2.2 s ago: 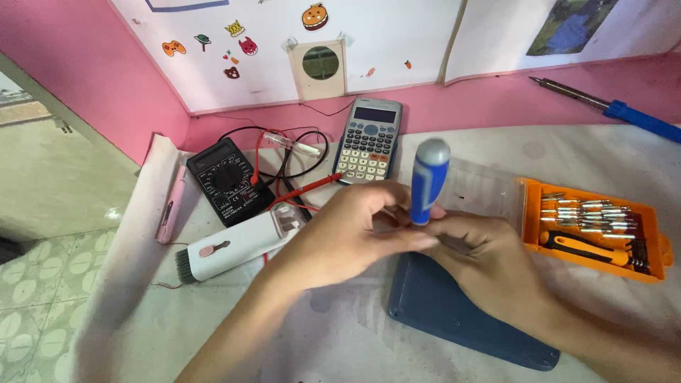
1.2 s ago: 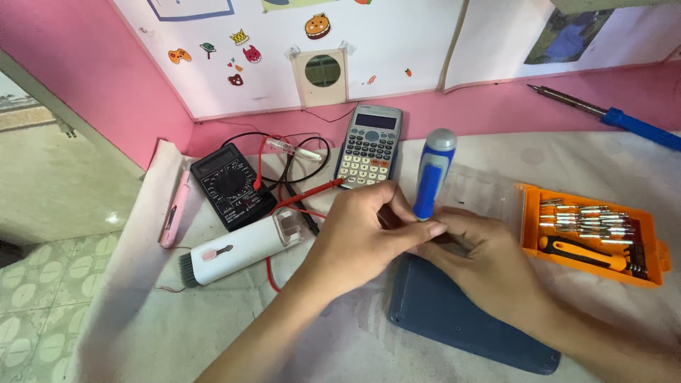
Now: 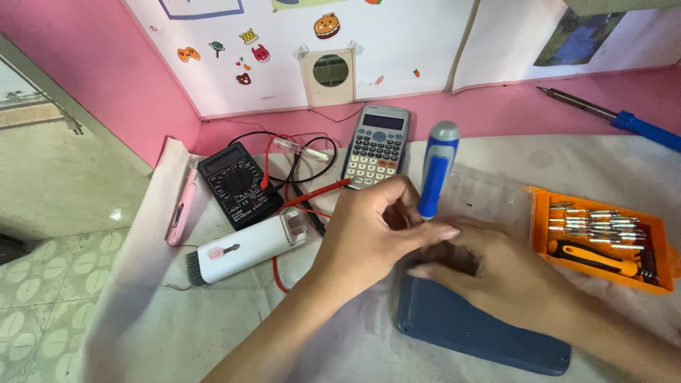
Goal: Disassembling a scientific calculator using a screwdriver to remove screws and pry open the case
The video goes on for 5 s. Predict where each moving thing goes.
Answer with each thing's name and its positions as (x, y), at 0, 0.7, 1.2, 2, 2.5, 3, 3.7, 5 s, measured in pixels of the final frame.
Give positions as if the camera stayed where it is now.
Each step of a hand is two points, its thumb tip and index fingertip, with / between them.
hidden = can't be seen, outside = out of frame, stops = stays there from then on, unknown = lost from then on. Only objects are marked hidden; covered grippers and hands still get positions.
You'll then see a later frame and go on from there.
blue and grey screwdriver: (433, 189) (472, 199) (394, 200) (409, 197) (388, 160) (382, 142) (400, 157) (455, 192)
dark blue calculator: (479, 319) (479, 319) (479, 319) (479, 319) (479, 319) (474, 308) (434, 275) (452, 281)
left hand: (453, 231)/(412, 227) (456, 231)/(455, 202) (375, 213)/(385, 194) (364, 224)/(403, 185) (378, 180)/(382, 150) (378, 163)/(373, 135) (415, 182)/(396, 152) (451, 215)/(465, 191)
right hand: (415, 268)/(410, 257) (427, 249)/(412, 229) (417, 264)/(416, 266) (484, 187)/(480, 194) (476, 227)/(473, 231) (463, 347)/(425, 276) (435, 310)/(413, 231) (436, 243)/(433, 225)

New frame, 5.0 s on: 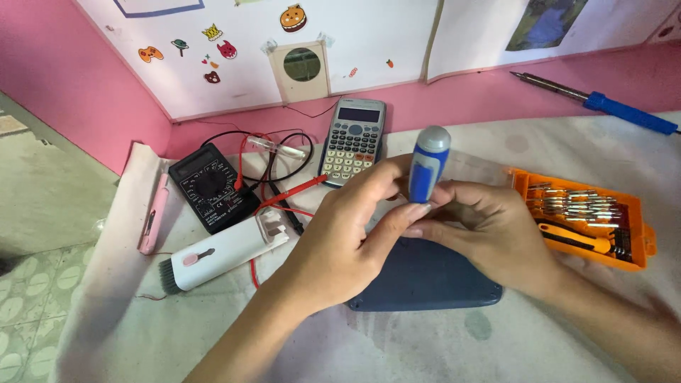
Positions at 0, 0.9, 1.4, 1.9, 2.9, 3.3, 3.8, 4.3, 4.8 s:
blue and grey screwdriver: (424, 181) (433, 186) (434, 176) (429, 183) (425, 183) (419, 184) (425, 182) (427, 211) (429, 210)
left hand: (420, 205)/(434, 180) (434, 214)/(440, 184) (442, 205)/(470, 178) (432, 214)/(447, 173) (450, 221)/(412, 177) (419, 231)/(422, 218) (430, 235)/(408, 230) (419, 248)/(406, 239) (429, 253)/(416, 234)
right hand: (413, 234)/(409, 216) (414, 235)/(410, 224) (415, 234)/(403, 219) (408, 240)/(401, 236) (414, 239)/(422, 238) (414, 235)/(395, 229) (411, 239)/(411, 237) (411, 250)/(410, 244) (415, 248)/(410, 239)

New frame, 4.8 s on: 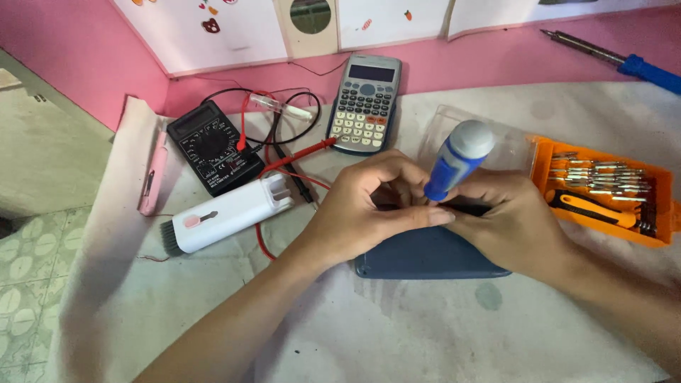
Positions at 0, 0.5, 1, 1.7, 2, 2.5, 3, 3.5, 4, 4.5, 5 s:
blue and grey screwdriver: (449, 173) (448, 164) (426, 146) (438, 154) (440, 146) (439, 147) (450, 149) (427, 155) (439, 170) (446, 162) (455, 153)
left hand: (447, 219)/(433, 199) (447, 214)/(413, 205) (440, 204)/(410, 195) (451, 208)/(416, 199) (440, 198)/(426, 191) (444, 192)/(427, 181) (453, 200)/(422, 185) (450, 204)/(420, 189) (452, 218)/(421, 206) (441, 213)/(459, 189) (438, 201)/(438, 192)
right hand: (429, 215)/(424, 206) (425, 215)/(427, 208) (422, 210)/(422, 208) (424, 209)/(419, 205) (421, 215)/(416, 212) (420, 218)/(418, 199) (426, 201)/(427, 201) (428, 205)/(431, 210) (429, 216)/(412, 211) (428, 210)/(415, 206) (428, 213)/(410, 203)

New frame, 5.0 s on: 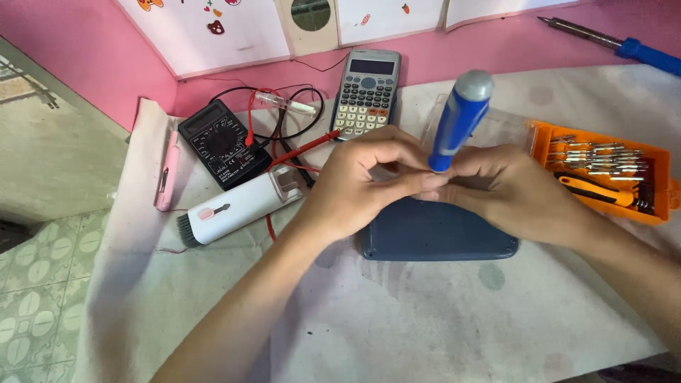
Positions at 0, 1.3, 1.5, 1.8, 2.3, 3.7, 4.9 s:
blue and grey screwdriver: (451, 136) (424, 139) (429, 140) (421, 162) (434, 155) (469, 193) (477, 197)
left hand: (437, 182)/(436, 174) (434, 193)/(444, 176) (442, 187)/(433, 178) (456, 191)/(422, 180) (457, 207)/(429, 214) (458, 245)/(436, 238) (466, 231)/(454, 213)
right hand: (429, 196)/(411, 187) (429, 188)/(417, 184) (422, 204)/(418, 194) (433, 190)/(430, 190) (419, 237)/(423, 236) (435, 243)/(439, 235) (437, 250)/(426, 242)

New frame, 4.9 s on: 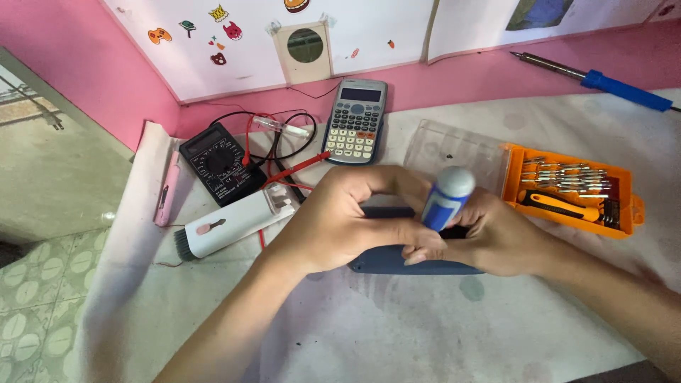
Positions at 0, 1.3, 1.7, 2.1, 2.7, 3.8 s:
blue and grey screwdriver: (443, 207) (431, 195) (459, 222) (417, 227) (422, 200) (441, 222)
left hand: (435, 238)/(424, 222) (455, 226)/(432, 159) (441, 246)/(452, 215) (429, 276)/(437, 204) (437, 255)/(414, 232) (432, 258)/(429, 247)
right hand: (416, 259)/(407, 253) (433, 261)/(419, 213) (421, 254)/(424, 256) (416, 257)/(406, 240) (416, 250)/(411, 254) (429, 256)/(424, 261)

